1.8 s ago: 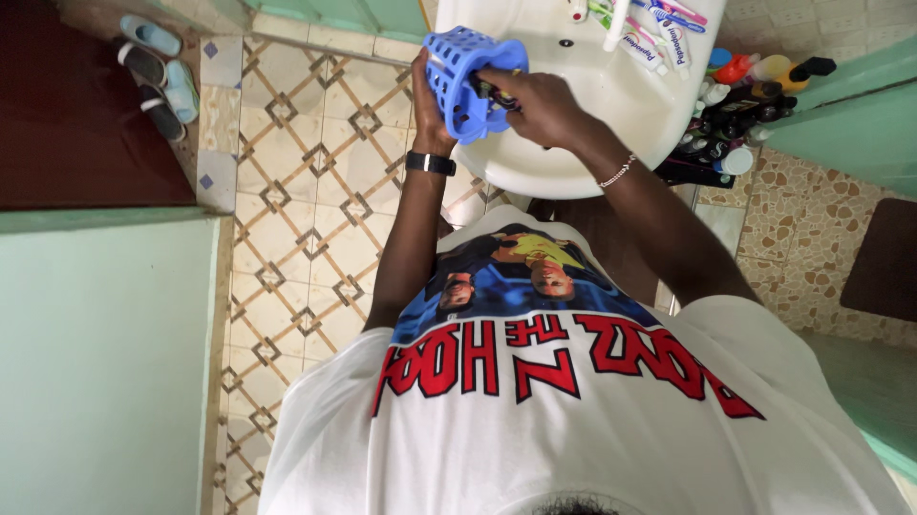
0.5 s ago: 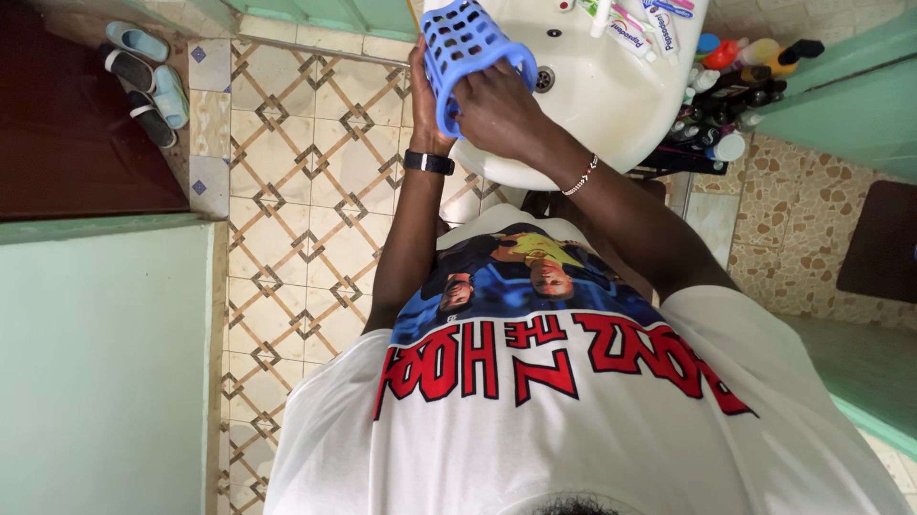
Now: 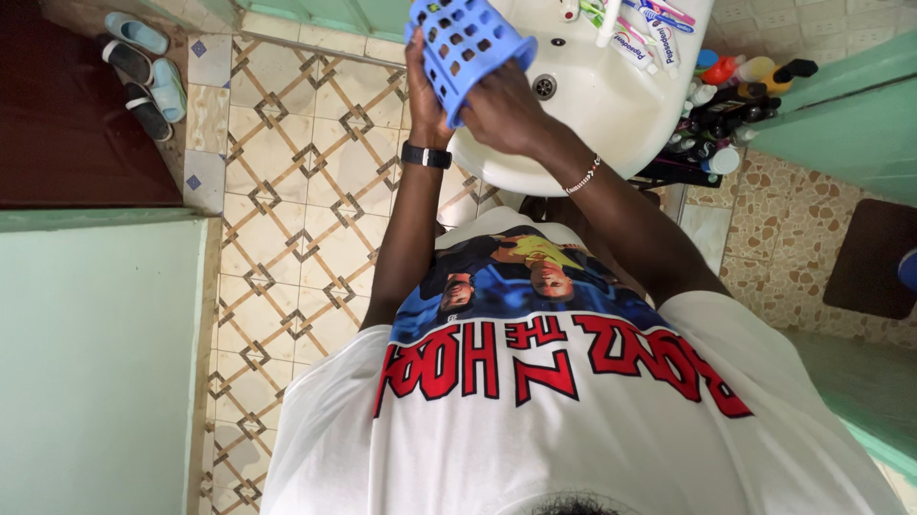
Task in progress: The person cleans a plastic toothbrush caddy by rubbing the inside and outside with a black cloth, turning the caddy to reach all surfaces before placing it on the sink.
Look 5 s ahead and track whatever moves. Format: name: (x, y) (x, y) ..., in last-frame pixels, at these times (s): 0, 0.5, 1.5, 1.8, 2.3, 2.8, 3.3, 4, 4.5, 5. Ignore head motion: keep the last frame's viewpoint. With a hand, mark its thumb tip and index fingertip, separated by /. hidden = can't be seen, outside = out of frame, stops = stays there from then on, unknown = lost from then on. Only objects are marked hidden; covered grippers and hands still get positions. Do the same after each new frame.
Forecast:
blue plastic toothbrush caddy: (470, 50) (473, 55) (479, 86) (481, 88) (478, 93) (485, 92) (488, 82) (495, 92) (493, 93) (487, 87)
left hand: (415, 37)/(442, 20) (429, 48)/(455, 34) (443, 69)/(473, 19) (439, 34)/(477, 22) (428, 27)/(474, 29) (433, 26)/(478, 34) (427, 22)/(474, 16) (441, 33)/(481, 37) (425, 25)/(480, 28) (398, 24)/(473, 22)
right hand: (461, 113)/(454, 97) (464, 115)/(464, 83) (470, 133)/(453, 104) (467, 128)/(456, 103) (474, 145)/(454, 113) (468, 132)/(455, 104) (485, 136)/(466, 108) (487, 140)/(468, 108) (488, 137)/(468, 113) (472, 119)/(465, 99)

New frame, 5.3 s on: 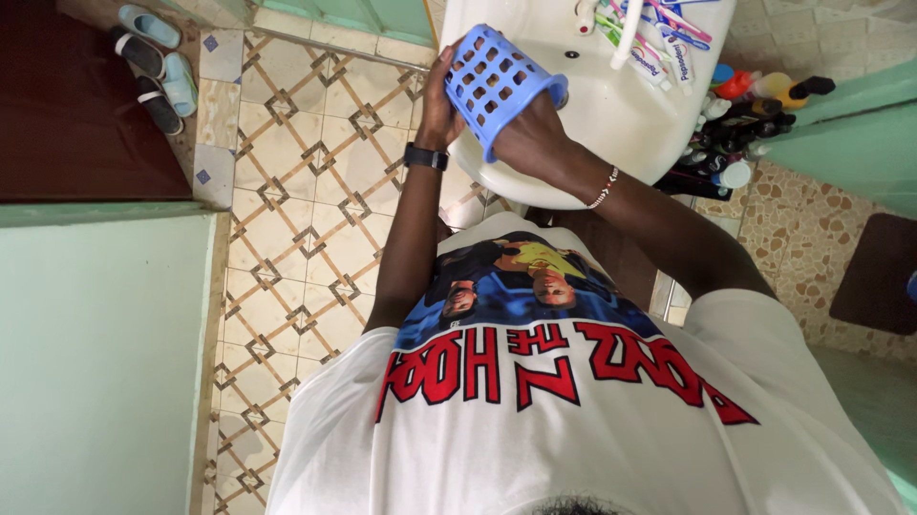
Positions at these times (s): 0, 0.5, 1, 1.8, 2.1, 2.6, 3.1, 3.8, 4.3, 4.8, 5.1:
blue plastic toothbrush caddy: (499, 86) (499, 91) (507, 86) (510, 93) (511, 92) (514, 87) (513, 88) (504, 63) (501, 59) (508, 67) (507, 67)
left hand: (447, 48)/(477, 31) (448, 42)/(492, 24) (455, 49)/(487, 15) (462, 51)/(500, 20) (455, 50)/(496, 15) (471, 55)/(494, 16) (475, 47)/(489, 13) (461, 53)/(484, 33) (451, 46)/(480, 25) (469, 58)/(484, 8) (466, 60)/(480, 19)
right hand: (487, 123)/(471, 91) (483, 122)/(473, 92) (498, 121)/(485, 103) (490, 126)/(480, 103) (508, 135)/(487, 115) (496, 121)/(485, 98) (502, 135)/(482, 98) (485, 117)/(478, 98) (481, 110)/(474, 83) (473, 119)/(474, 94) (474, 127)/(473, 101)

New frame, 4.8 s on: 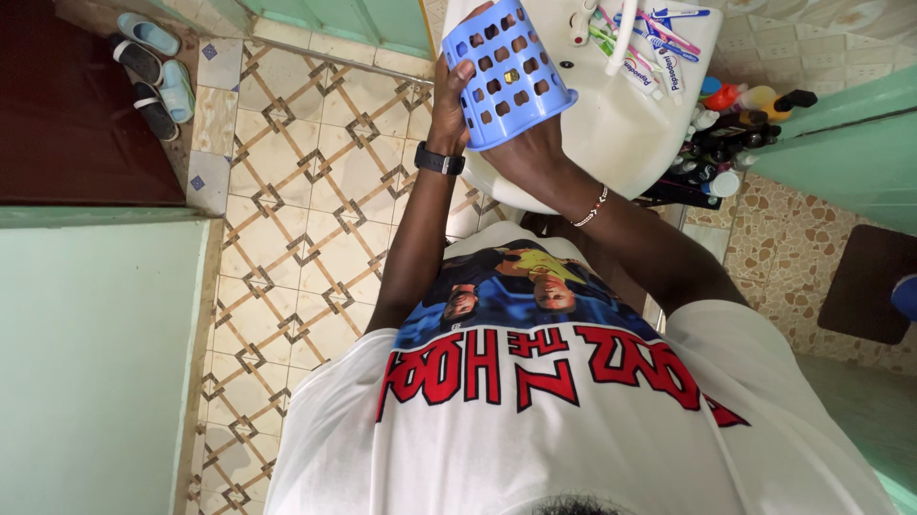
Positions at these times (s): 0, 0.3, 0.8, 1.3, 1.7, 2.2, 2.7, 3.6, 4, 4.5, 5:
blue plastic toothbrush caddy: (506, 74) (504, 75) (496, 69) (468, 55) (473, 66) (480, 69) (475, 64) (481, 64) (463, 61) (463, 56) (488, 62)
black patterned cloth: hidden hidden hidden (481, 101) (524, 81) (472, 53) (555, 72) (473, 143) (529, 121) (468, 103) (493, 113)
left hand: (468, 65)/(482, 18) (464, 67)/(478, 28) (456, 59)/(478, 42) (414, 35)/(443, 19) (417, 31)/(471, 16) (418, 45)/(450, 35) (406, 43)/(443, 23) (418, 43)/(438, 22) (393, 42)/(430, 19) (396, 37)/(434, 20) (434, 35)/(454, 24)
right hand: (471, 124)/(473, 100) (472, 132)/(472, 107) (480, 121)/(471, 93) (486, 93)/(471, 63) (548, 54)/(549, 30) (479, 95)/(467, 73) (567, 47)/(585, 28) (483, 153)/(478, 115) (525, 111)/(540, 89) (485, 147)/(477, 103) (481, 159)/(475, 129)

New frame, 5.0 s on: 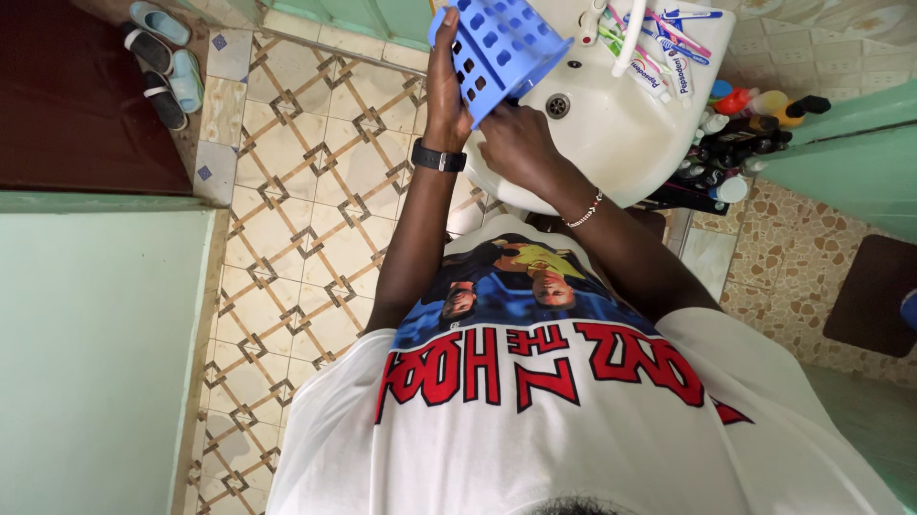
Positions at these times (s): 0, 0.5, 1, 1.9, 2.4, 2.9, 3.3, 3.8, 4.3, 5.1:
blue plastic toothbrush caddy: (497, 50) (480, 48) (471, 48) (404, 45) (415, 46) (468, 34) (480, 35) (476, 21) (477, 55) (487, 42)
black patterned cloth: (500, 103) (519, 105) (517, 91) (488, 180) (539, 94) (464, 72) hidden hidden hidden hidden
left hand: (444, 20)/(464, 9) (412, 19)/(449, 2) (400, 24)/(437, 4) (392, 45)/(417, 35) (409, 46)/(431, 35) (412, 48)/(453, 30) (433, 53)/(455, 41) (434, 45)/(444, 30) (414, 46)/(441, 30) (428, 37)/(447, 31)
right hand: (486, 149)/(481, 119) (526, 114)/(517, 92) (518, 102)/(520, 86) (501, 163)/(493, 155) (527, 97)/(543, 81) (439, 156)/(455, 66) (444, 129)/(456, 90) (456, 86)/(455, 73) (472, 131)/(466, 118) (464, 129)/(469, 106)

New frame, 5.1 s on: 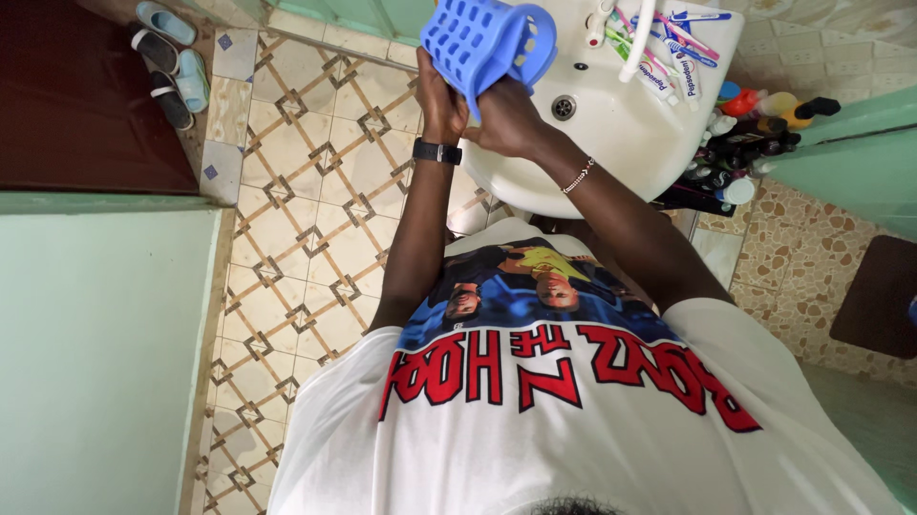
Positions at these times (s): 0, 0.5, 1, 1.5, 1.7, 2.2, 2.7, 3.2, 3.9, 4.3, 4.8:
blue plastic toothbrush caddy: (484, 49) (510, 34) (517, 40) (505, 37) (511, 34) (513, 55) (478, 47) (447, 28) (444, 30) (452, 29) (457, 37)
black patterned cloth: hidden (513, 59) (502, 57) (560, 53) (578, 37) (559, 15) (528, 23) (486, 47) (530, 69) (520, 40) (535, 68)
left hand: (426, 46)/(445, 40) (431, 38)/(474, 42) (475, 34)/(484, 42) (464, 32)/(482, 46) (464, 45)/(488, 63) (487, 56)/(503, 47) (442, 36)/(478, 24) (449, 42)/(452, 25) (410, 47)/(442, 17) (445, 47)/(456, 28) (446, 42)/(443, 26)
right hand: (463, 136)/(467, 114) (490, 69)/(495, 60) (504, 72)/(505, 54) (522, 51)/(532, 55) (547, 38)/(553, 33) (532, 9)/(546, 8) (528, 46)/(536, 6) (483, 61)/(494, 30) (538, 59)/(534, 58) (482, 75)/(509, 39) (535, 54)/(556, 36)

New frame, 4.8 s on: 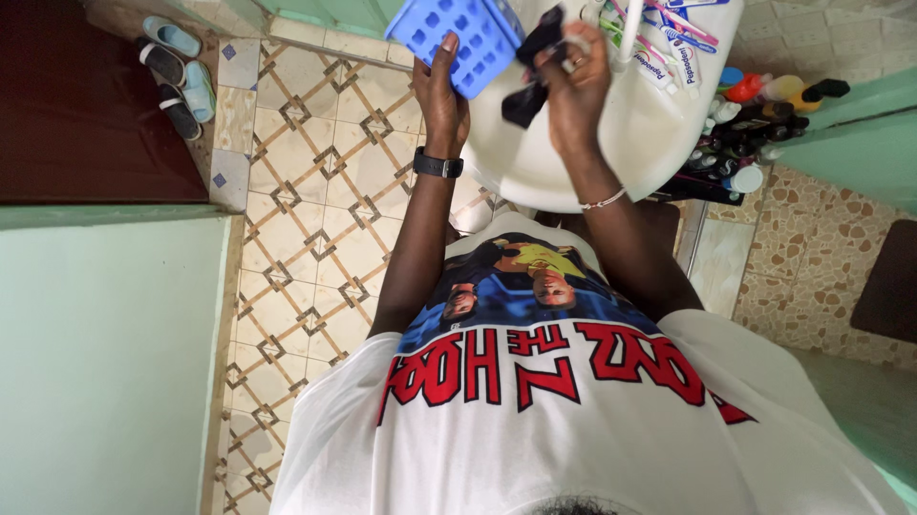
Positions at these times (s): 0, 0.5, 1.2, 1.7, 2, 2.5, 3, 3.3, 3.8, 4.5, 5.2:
blue plastic toothbrush caddy: (457, 40) (470, 45) (477, 49) (472, 49) (472, 49) (464, 49) (464, 47) (466, 49) (475, 51) (472, 41) (483, 50)
black patterned cloth: (534, 69) (519, 38) (549, 17) (528, 28) (534, 22) (517, 44) (527, 26) (519, 41) (529, 41) (504, 109) (551, 25)
left hand: (447, 45)/(444, 29) (449, 46)/(445, 15) (457, 50)/(437, 18) (456, 52)/(431, 20) (458, 53)/(434, 20) (444, 51)/(426, 24) (455, 48)/(429, 17) (451, 47)/(428, 16) (459, 49)/(440, 17) (431, 42)/(438, 17) (459, 49)/(436, 8)
right hand: (535, 55)/(555, 37) (516, 30)/(531, 19) outside/(547, 16) outside/(526, 1) (516, 2)/outside (510, 47)/(514, 31) (518, 17)/(517, 22) (521, 51)/(513, 42) (528, 50)/(512, 15) (513, 111)/(504, 98) (533, 4)/outside

